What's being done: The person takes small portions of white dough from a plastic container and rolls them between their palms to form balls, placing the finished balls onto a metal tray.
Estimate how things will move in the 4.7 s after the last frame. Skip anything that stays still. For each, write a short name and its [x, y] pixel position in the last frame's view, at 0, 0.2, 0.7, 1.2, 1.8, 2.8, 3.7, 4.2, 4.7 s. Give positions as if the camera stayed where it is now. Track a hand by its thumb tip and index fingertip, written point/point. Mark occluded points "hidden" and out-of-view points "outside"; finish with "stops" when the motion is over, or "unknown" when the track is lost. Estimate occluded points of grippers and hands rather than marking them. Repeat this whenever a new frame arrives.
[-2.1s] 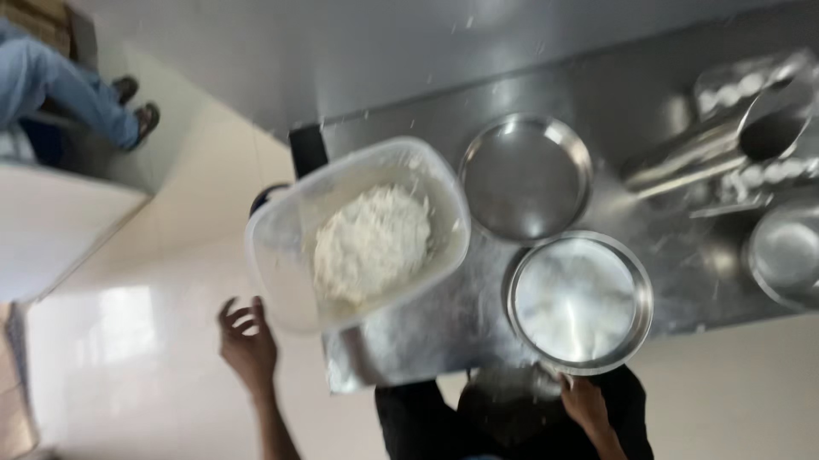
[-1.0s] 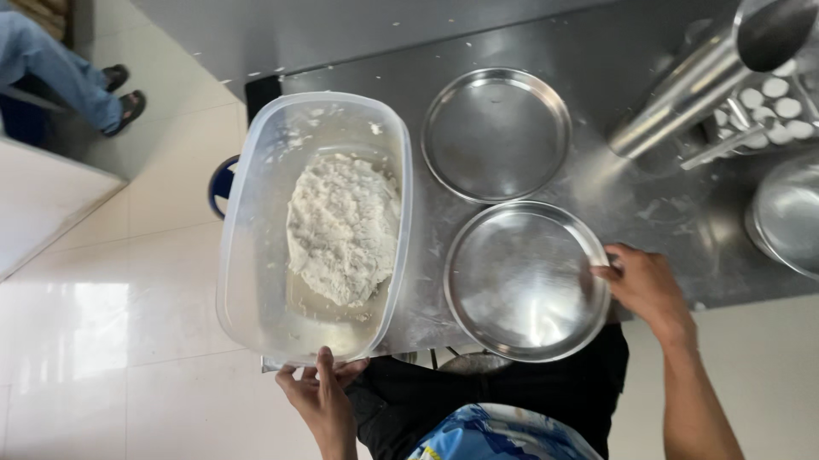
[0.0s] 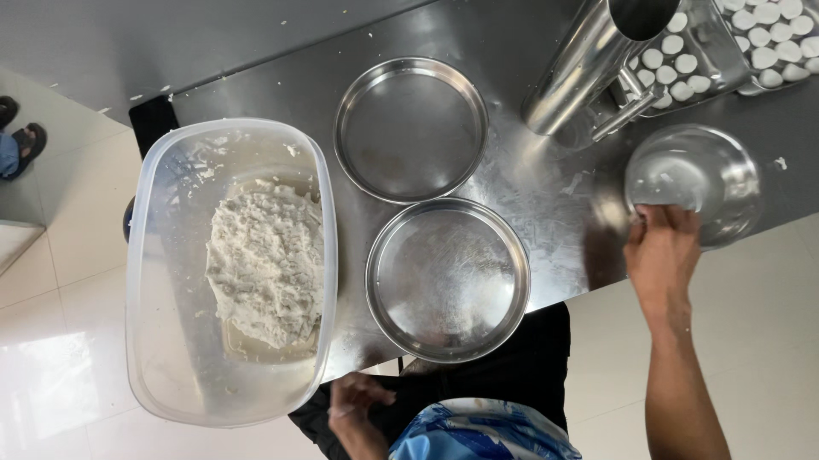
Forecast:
round steel tray: [448, 280] [448, 280] [447, 284] [452, 283] [430, 284] stops
steel bowl: [692, 185] [643, 198] [586, 203] stops
tall steel jug with handle: [591, 61] [591, 61] [588, 37] outside [416, 5] stops
left hand: [333, 401]/[362, 378] [399, 342]/[401, 339] [416, 344]/[407, 338] [406, 334]/[400, 328] [400, 347]/[386, 343] [353, 325]/[335, 316] [296, 261]/[359, 193] [99, 458]/[133, 358] [117, 428]/[160, 351]
right hand: [635, 221]/[640, 212] [583, 229]/[589, 218] [612, 90]/[629, 82] outside [483, 157]/[485, 166] [580, 199]/[579, 180] [418, 312]/[400, 292] [306, 311]/[285, 301] [314, 291]/[306, 286]

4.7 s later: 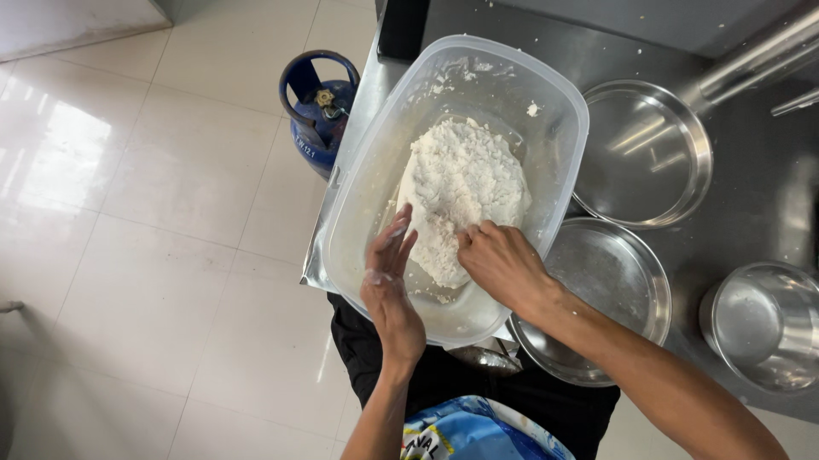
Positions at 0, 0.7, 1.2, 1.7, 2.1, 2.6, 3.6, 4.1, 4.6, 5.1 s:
small white dough piece: hidden hidden hidden hidden [509, 224] [481, 270] hidden hidden [600, 317] [577, 317]
left hand: [373, 272]/[404, 223] [393, 261]/[405, 227] [418, 262]/[410, 231] [429, 259]/[425, 234] [435, 256]/[439, 237] [433, 227]/[495, 221] [468, 241]/[561, 204] [526, 267]/[611, 234] [586, 308]/[612, 298] [595, 330]/[612, 290]
right hand: [488, 251]/[480, 241] [481, 251]/[463, 231] [488, 243]/[469, 232] [493, 237]/[503, 241] [500, 236]/[495, 218] [487, 291]/[485, 275] [482, 387]/[472, 270] [565, 423]/[571, 307] [643, 303]/[672, 270] [585, 333]/[575, 313]

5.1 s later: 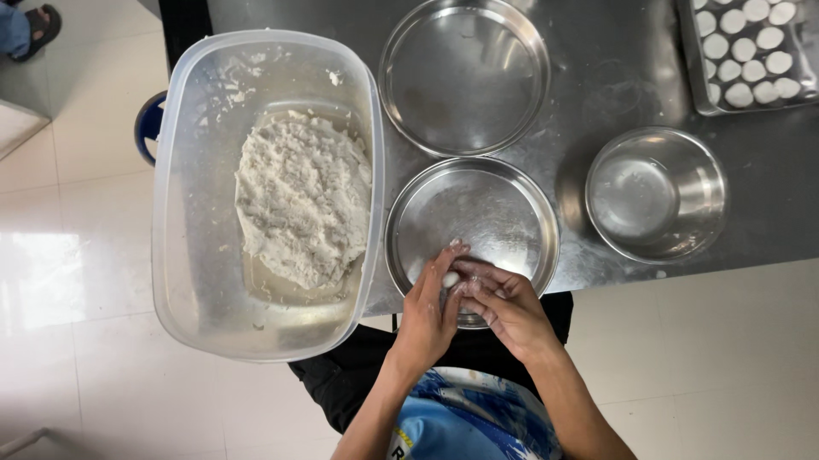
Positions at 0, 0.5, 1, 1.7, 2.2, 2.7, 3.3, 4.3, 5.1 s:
small white dough piece: [450, 279] [463, 284] [455, 285] [462, 278] [458, 272] [469, 266] [461, 261] hidden hidden
left hand: [461, 289]/[457, 246] [455, 299]/[455, 280] [460, 289]/[455, 268] [459, 272]/[454, 253] [462, 267]/[459, 259] [465, 270]/[461, 255] [466, 272]/[452, 243] [424, 375]/[414, 344] [266, 365]/[247, 342]
right hand: [472, 287]/[461, 269] [470, 290]/[458, 274] [500, 275]/[489, 311] [504, 266]/[469, 264] [488, 273]/[479, 247] [484, 271]/[482, 248] [470, 267]/[472, 240] [351, 256]/[336, 241] [333, 250]/[321, 235]

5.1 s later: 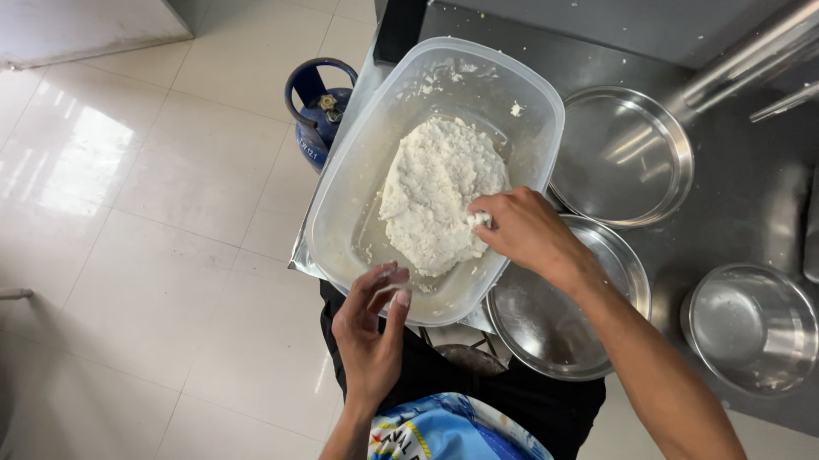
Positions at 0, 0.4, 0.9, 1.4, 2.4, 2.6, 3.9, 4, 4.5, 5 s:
small white dough piece: [479, 220] [471, 238] [457, 268] [454, 263] [430, 265] hidden hidden hidden [586, 315] [590, 319]
left hand: [405, 293]/[393, 266] [416, 278]/[406, 252] [377, 230]/[434, 209] [408, 214]/[463, 210] [378, 226]/[432, 189] [421, 232]/[483, 187] [535, 280]/[610, 271] [535, 270]/[611, 290] [585, 335]/[603, 301] [589, 327]/[596, 292]
right hand: [479, 230]/[472, 214] [473, 237]/[471, 239] [455, 283]/[443, 263] [487, 277]/[462, 260] [460, 217]/[471, 161] [439, 369]/[415, 249] [509, 392]/[497, 322] [516, 358]/[514, 308] [623, 320]/[626, 285] [576, 333]/[593, 285]

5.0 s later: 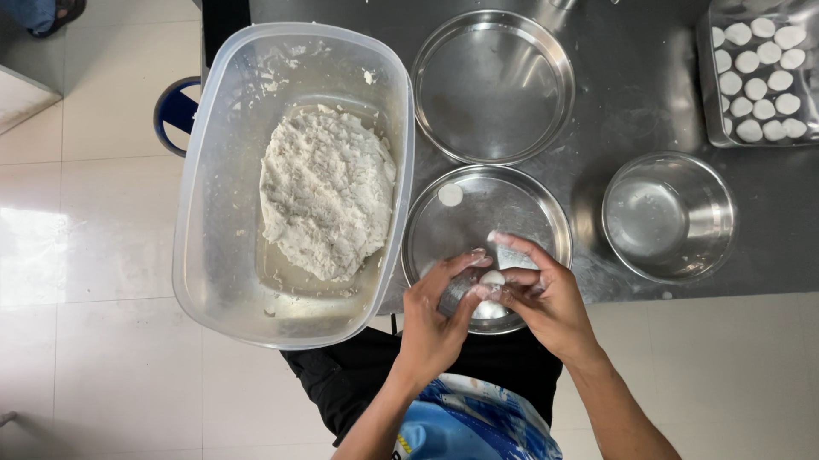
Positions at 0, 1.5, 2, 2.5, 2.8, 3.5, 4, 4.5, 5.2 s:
small white dough piece: [491, 280] [478, 273] [481, 267] [486, 267] [480, 257] [483, 254] [477, 252] [462, 200] [455, 194]
left hand: [487, 293]/[482, 256] [480, 273]/[473, 242] [480, 272]/[475, 239] [488, 272]/[484, 254] [480, 259]/[474, 243] [480, 250]/[471, 228] [481, 258]/[465, 217] [478, 287]/[457, 251] [465, 293]/[448, 260]
right hand: [487, 296]/[492, 240] [538, 256]/[499, 233] [525, 263]/[499, 230] [485, 289]/[506, 218] [486, 277]/[507, 220] [493, 267]/[505, 225] [488, 255]/[493, 224] [472, 196]/[481, 173] [478, 198]/[487, 162]

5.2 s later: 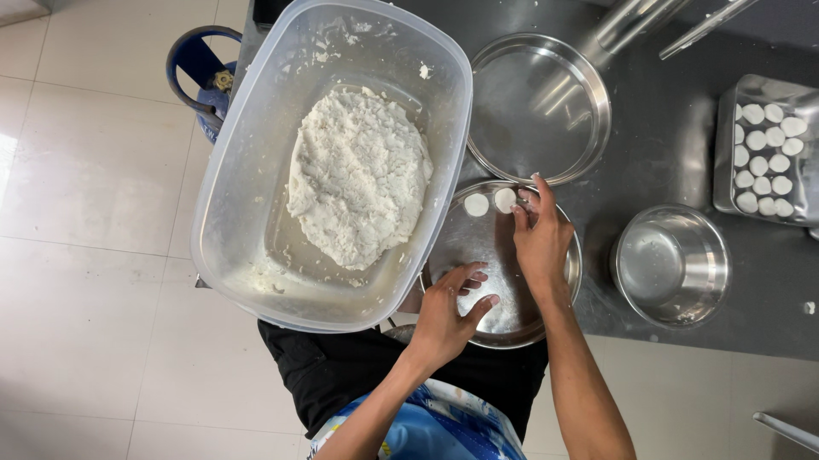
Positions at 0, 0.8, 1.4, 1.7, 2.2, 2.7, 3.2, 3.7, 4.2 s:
small white dough piece: hidden hidden hidden hidden hidden hidden hidden [352, 171] [322, 250]
left hand: [498, 299]/[485, 264] [502, 273]/[498, 250] [483, 216]/[550, 211] [496, 231]/[581, 215] [277, 270]/[335, 176] [181, 307]/[220, 201] [197, 287]/[233, 213] [224, 268]/[258, 207] [268, 217]/[314, 169]
right hand: [517, 210]/[535, 178] [655, 272]/[652, 257] [682, 291]/[673, 265] [512, 350]/[530, 301] [396, 377]/[391, 306] [319, 202]/[315, 194] [338, 202]/[340, 200] [362, 174]/[347, 154] [367, 288]/[335, 270]

